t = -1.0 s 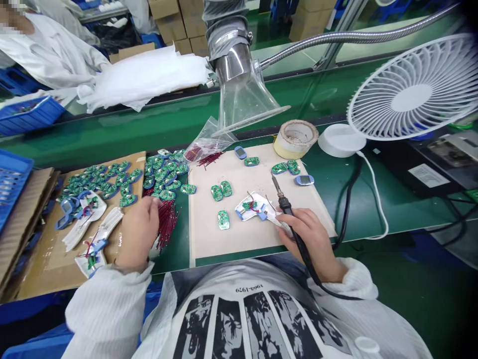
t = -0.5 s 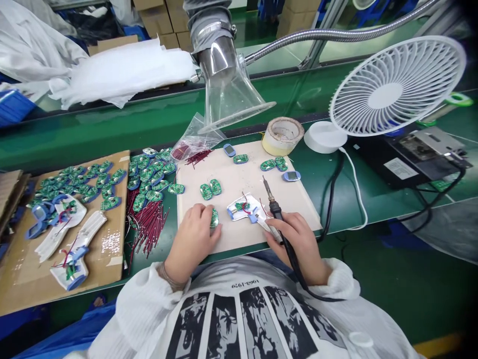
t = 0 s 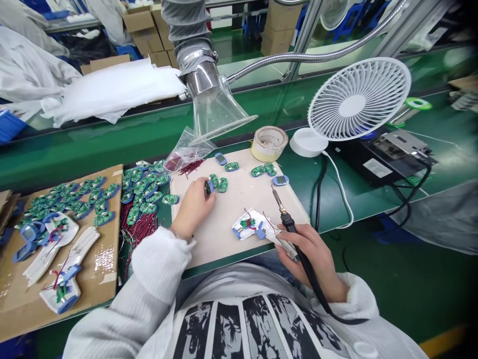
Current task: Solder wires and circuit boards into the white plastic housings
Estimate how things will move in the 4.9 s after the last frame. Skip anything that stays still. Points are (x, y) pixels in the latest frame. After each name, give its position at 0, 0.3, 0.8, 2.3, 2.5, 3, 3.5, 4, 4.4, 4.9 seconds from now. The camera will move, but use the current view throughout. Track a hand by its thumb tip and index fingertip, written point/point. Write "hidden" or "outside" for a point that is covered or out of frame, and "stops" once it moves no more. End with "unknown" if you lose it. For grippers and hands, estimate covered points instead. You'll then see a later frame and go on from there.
black soldering iron: (294, 235) (268, 240) (286, 224) (214, 227) (215, 231) (209, 229) (216, 228) (225, 230) (230, 232) (252, 229)
white plastic housing with wires: (258, 225) (238, 234) (224, 238) (201, 251) (197, 256) (189, 261) (196, 254) (198, 258) (206, 254) (208, 253)
green circuit board in blue cap: (208, 188) (193, 193) (235, 217) (235, 217) (235, 217) (235, 217) (235, 217) (235, 217) (235, 217) (234, 222)
green circuit board in blue cap: (214, 182) (219, 174) stops
left hand: (210, 197)/(208, 183) (194, 201)/(194, 182) (219, 214)/(216, 196) (190, 233)/(193, 231) (192, 227)/(194, 228) (196, 242)/(204, 238) (209, 246)/(206, 229) (196, 252)/(203, 250) (214, 235)/(215, 236) (212, 234)/(215, 236)
right hand: (282, 245)/(279, 239) (258, 250)/(253, 244) (273, 230)/(270, 223) (208, 230)/(202, 231) (206, 236)/(202, 238) (203, 233)/(197, 237) (210, 229)/(206, 232) (220, 230)/(214, 235) (227, 233)/(220, 235) (248, 232)/(240, 229)

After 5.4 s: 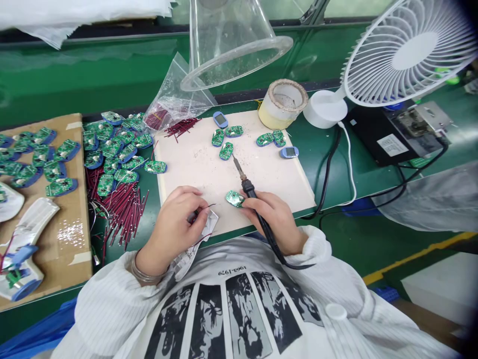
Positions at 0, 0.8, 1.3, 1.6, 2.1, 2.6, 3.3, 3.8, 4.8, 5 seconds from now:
black soldering iron: (255, 205) (240, 202) (242, 198) (243, 198) (240, 197) (239, 196) (226, 206) (237, 197) (246, 199) (246, 199)
white plastic housing with wires: (200, 231) (202, 235) (209, 236) (211, 235) (211, 234) (208, 236) stops
green circuit board in blue cap: (235, 198) (219, 205) (219, 204) (220, 204) (219, 205) (217, 204) (211, 210) (218, 206) (223, 200) (223, 201)
left hand: (206, 209)/(207, 213) (207, 203)/(209, 209) (213, 204)/(215, 210) (213, 202)/(214, 207) (213, 207)/(215, 208) (210, 209)/(213, 210) (211, 208)/(216, 211) (214, 210)/(217, 209) (217, 209)/(220, 212) (217, 212)/(222, 211)
right hand: (245, 212)/(242, 208) (225, 206)/(224, 206) (221, 202)/(228, 202) (223, 204)/(228, 201) (221, 202)/(226, 197) (218, 202)/(226, 191) (219, 209)/(213, 214) (223, 201)/(222, 200) (226, 207)/(229, 201) (226, 207)/(230, 201)

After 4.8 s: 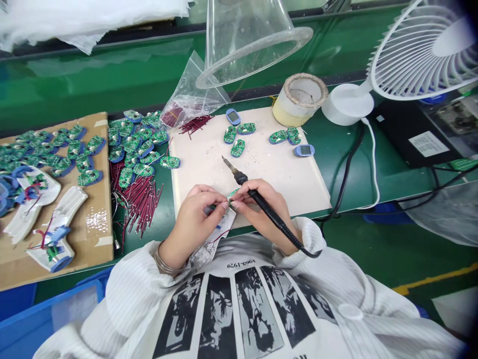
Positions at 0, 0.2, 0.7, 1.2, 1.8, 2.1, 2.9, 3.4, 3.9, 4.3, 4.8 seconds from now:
black soldering iron: (255, 195) (256, 195) (257, 202) (257, 199) (256, 197) (255, 198) (245, 203) (249, 198) (250, 198) (256, 196) (252, 197)
right hand: (235, 203)/(239, 196) (236, 202)/(240, 196) (237, 205)/(240, 204) (235, 207)/(240, 201) (238, 201)/(240, 196) (232, 207)/(239, 197) (235, 207)/(230, 203) (237, 206)/(233, 199) (241, 205)/(235, 198) (248, 204)/(242, 197) (243, 204)/(237, 202)

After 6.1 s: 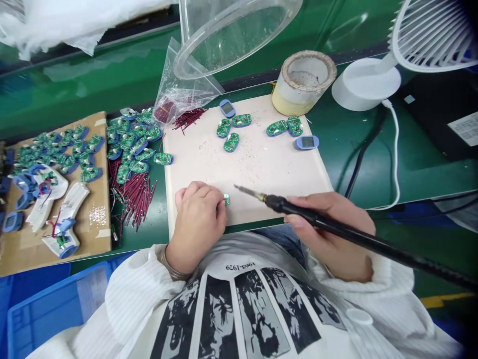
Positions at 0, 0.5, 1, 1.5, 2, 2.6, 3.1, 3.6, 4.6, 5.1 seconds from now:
black soldering iron: (317, 218) (305, 234) (299, 231) (294, 228) (291, 227) (291, 227) (301, 226) (295, 214) (241, 189) (311, 215)
right hand: (285, 215)/(289, 204) (280, 224)/(279, 219) unknown

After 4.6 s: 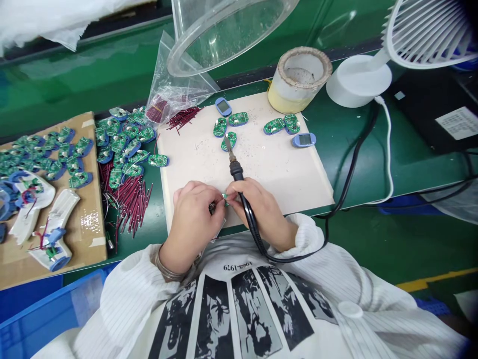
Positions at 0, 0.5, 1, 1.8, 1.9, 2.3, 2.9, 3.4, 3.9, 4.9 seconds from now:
black soldering iron: (241, 189) (315, 214) (304, 236) (299, 235) (299, 235) (305, 243) (301, 240) (300, 240) (313, 245) (237, 194)
right hand: (234, 199)/(226, 196) (285, 212)/(287, 195) (277, 224)/(273, 221) (272, 223)/(268, 221) (272, 223)/(268, 221) (277, 228)/(271, 225) (274, 226)/(270, 225) (272, 226)/(268, 225) (282, 230)/(279, 228) (232, 201)/(223, 201)

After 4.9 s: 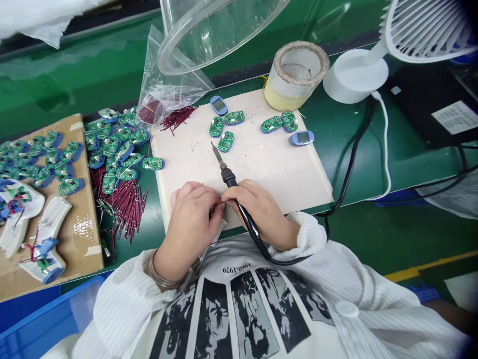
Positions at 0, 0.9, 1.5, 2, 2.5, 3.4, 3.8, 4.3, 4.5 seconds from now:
black soldering iron: (236, 196) (239, 195) (244, 195) (241, 195) (281, 199) (310, 234) (307, 234) (309, 242) (318, 241)
white plastic housing with wires: (215, 232) (214, 238) (213, 240) stops
right hand: (231, 204)/(221, 204) (232, 206)/(224, 200) (232, 206)/(227, 198) (231, 204)/(225, 199) (262, 197)/(252, 182) (282, 226)/(280, 222) (281, 224)/(277, 220) (283, 231)/(281, 227) (289, 230)/(288, 228)

